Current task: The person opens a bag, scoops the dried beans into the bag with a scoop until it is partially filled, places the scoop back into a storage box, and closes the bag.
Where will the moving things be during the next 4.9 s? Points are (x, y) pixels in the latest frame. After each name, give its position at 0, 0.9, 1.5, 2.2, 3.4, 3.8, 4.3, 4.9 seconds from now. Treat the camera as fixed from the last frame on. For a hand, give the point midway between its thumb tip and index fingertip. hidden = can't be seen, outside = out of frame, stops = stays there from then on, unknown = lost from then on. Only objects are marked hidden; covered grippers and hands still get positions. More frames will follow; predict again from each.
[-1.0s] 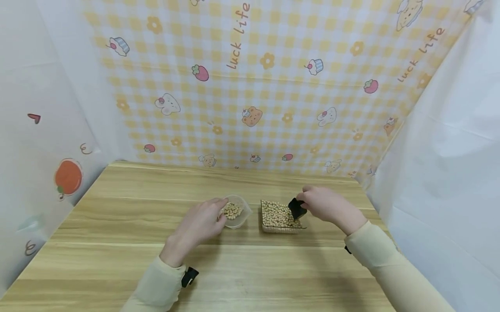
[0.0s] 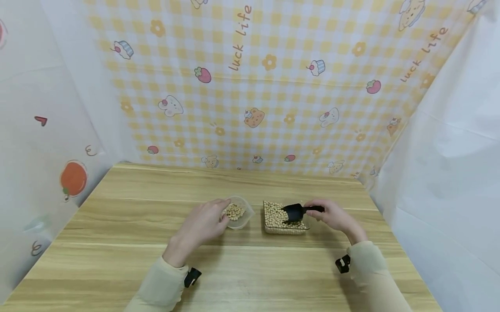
black plastic scoop: (296, 212) (294, 211) (297, 200) (274, 196) (250, 205) (249, 205) (264, 198) (301, 206)
right hand: (303, 211) (303, 212) (310, 203) (289, 199) (259, 208) (259, 209) (275, 203) (311, 208)

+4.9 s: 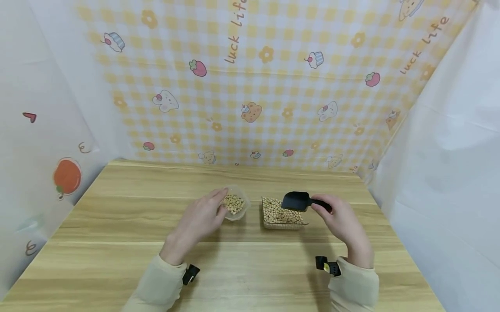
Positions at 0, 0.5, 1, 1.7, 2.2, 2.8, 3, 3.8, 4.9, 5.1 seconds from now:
black plastic scoop: (300, 202) (302, 208) (302, 207) (293, 210) (291, 210) (291, 210) (291, 208) (295, 202) (245, 195) (243, 195)
clear plastic cup: (234, 204) (231, 202) (231, 202) (230, 205) (230, 205) (230, 205) (230, 205) (229, 206) (228, 211) (227, 211)
right hand: (310, 204) (310, 209) (307, 206) (301, 210) (297, 210) (299, 210) (301, 210) (308, 205) (258, 196) (255, 196)

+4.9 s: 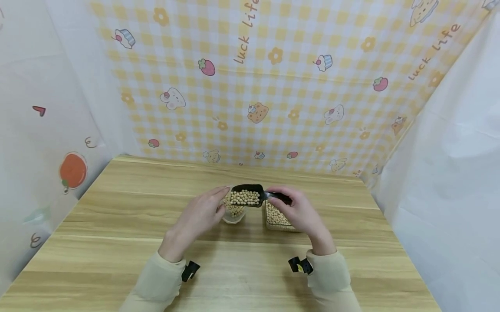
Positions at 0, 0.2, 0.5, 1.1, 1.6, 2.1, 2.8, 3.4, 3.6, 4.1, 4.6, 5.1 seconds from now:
black plastic scoop: (251, 196) (248, 196) (247, 194) (249, 195) (281, 194) (300, 202) (301, 211) (295, 213) (293, 213) (294, 211) (295, 207) (302, 196)
right hand: (264, 197) (261, 197) (258, 196) (259, 198) (292, 196) (308, 202) (306, 210) (301, 213) (300, 213) (303, 211) (308, 208) (316, 201)

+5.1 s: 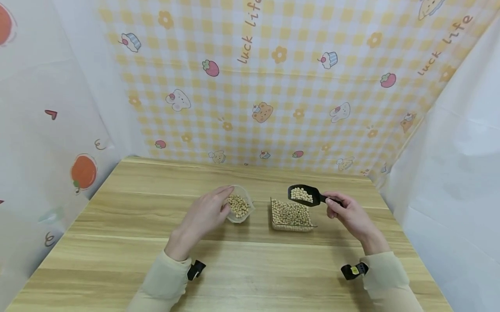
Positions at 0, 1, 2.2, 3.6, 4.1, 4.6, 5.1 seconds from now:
black plastic scoop: (308, 196) (258, 191) (247, 196) (311, 209) (307, 209) (304, 208) (301, 209)
right hand: (322, 200) (274, 191) (255, 198) (316, 209) (312, 208) (310, 207) (307, 210)

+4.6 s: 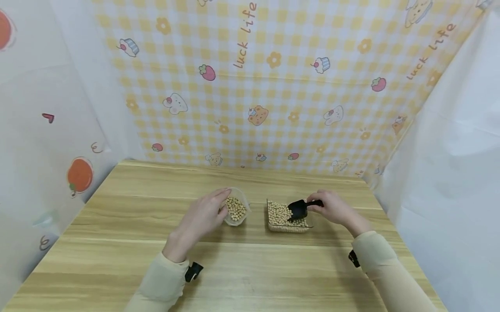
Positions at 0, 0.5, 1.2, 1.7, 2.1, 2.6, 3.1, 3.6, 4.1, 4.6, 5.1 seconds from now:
black plastic scoop: (299, 209) (296, 210) (292, 211) (292, 211) (294, 209) (297, 204) (294, 198) (271, 194) (250, 199) (248, 196) (247, 196)
right hand: (305, 207) (303, 211) (299, 212) (299, 213) (304, 213) (310, 207) (307, 201) (286, 197) (264, 202) (259, 198) (255, 196)

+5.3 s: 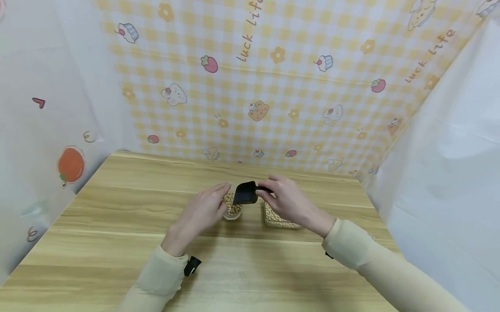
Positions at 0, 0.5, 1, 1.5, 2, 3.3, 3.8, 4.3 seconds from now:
black plastic scoop: (247, 193) (254, 193) (295, 194) (302, 205) (299, 210) (289, 209) (287, 207) (288, 204)
right hand: (253, 193) (261, 188) (306, 194) (309, 206) (305, 208) (295, 209) (295, 207) (300, 203)

